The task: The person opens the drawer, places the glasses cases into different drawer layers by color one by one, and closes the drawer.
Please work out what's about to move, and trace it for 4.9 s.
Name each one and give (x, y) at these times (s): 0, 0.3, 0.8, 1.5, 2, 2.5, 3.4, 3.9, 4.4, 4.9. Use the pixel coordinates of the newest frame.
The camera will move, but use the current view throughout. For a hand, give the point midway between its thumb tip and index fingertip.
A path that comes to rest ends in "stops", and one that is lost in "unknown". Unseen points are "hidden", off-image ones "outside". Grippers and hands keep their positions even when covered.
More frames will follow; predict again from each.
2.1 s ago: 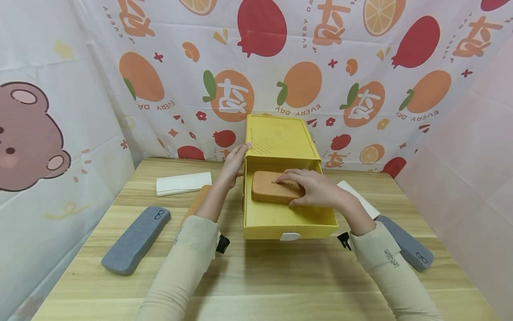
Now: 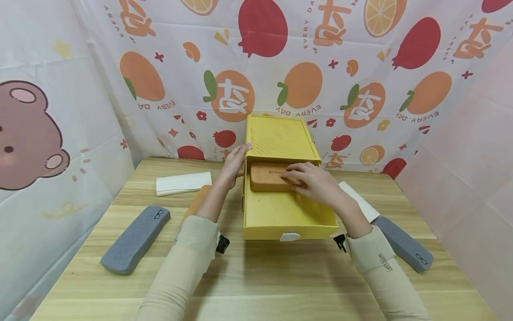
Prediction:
orange glasses case: (199, 203) (199, 203) (199, 203) (199, 203) (199, 203) (199, 203) (213, 208) (213, 209) (213, 208) (217, 202)
left hand: (235, 143) (235, 144) (236, 144) (234, 143) (211, 173) (193, 206) (192, 206) (190, 206) (193, 208) (192, 197)
right hand: (273, 182) (283, 169) (304, 148) stops

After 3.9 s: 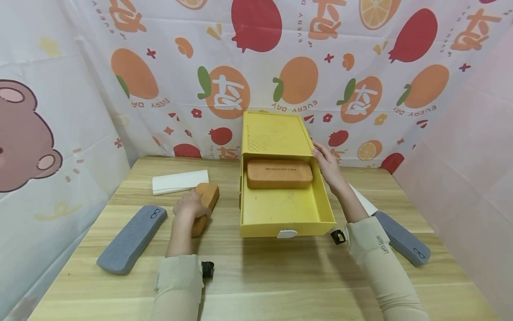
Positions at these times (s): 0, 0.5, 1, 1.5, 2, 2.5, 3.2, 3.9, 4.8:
orange glasses case: (202, 208) (202, 207) (203, 200) (208, 193) (207, 186) (208, 175) (235, 171) (275, 186) (287, 203)
left hand: (186, 205) (189, 207) (188, 196) (190, 190) (190, 185) (192, 170) (219, 168) (259, 186) (277, 207)

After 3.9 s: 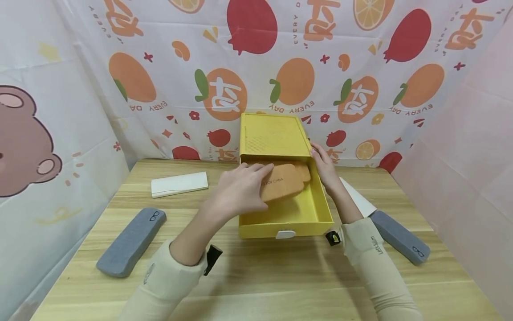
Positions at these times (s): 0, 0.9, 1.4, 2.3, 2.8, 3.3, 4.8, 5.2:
orange glasses case: (271, 185) (284, 202) stops
left hand: (257, 186) (275, 207) (278, 208) (275, 206) (288, 208) (291, 259) (279, 244) (279, 242)

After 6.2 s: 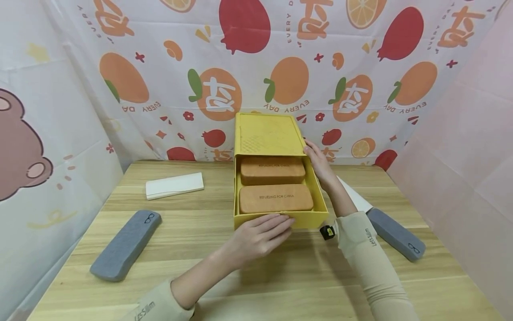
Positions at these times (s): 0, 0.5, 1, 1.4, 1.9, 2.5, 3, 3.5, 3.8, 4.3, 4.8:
yellow drawer with white handle: (280, 210) (278, 206) (278, 198) (277, 193) (277, 187) (276, 182) (275, 178) (273, 173) (273, 170) stops
left hand: (274, 233) (272, 225) (272, 213) (271, 207) (271, 198) (270, 193) (267, 186) (266, 179) (265, 176) (265, 175) (263, 171)

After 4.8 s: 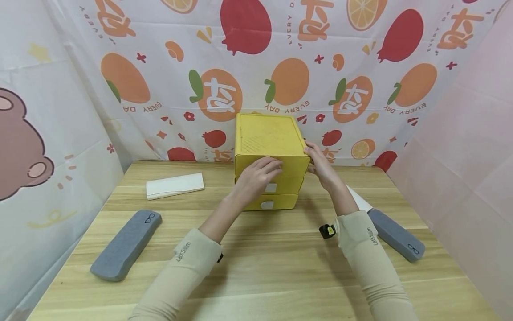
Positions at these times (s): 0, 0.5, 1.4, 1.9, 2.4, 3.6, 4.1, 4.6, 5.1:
left hand: (264, 171) (259, 156) (224, 139) stops
right hand: (291, 144) (291, 145) (292, 147) (299, 165) (268, 187) (251, 189) (251, 191) (253, 199) (254, 205)

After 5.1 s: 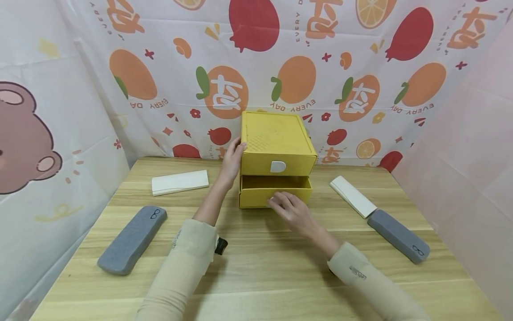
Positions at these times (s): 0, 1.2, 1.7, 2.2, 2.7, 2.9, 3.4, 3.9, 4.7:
yellow drawer with white handle: (276, 193) (277, 197) (277, 198) (277, 201) (278, 204) (278, 205) (277, 207) stops
right hand: (259, 203) (260, 215) (261, 219) (261, 224) (263, 229) (261, 231) (260, 236) (261, 240) (261, 243)

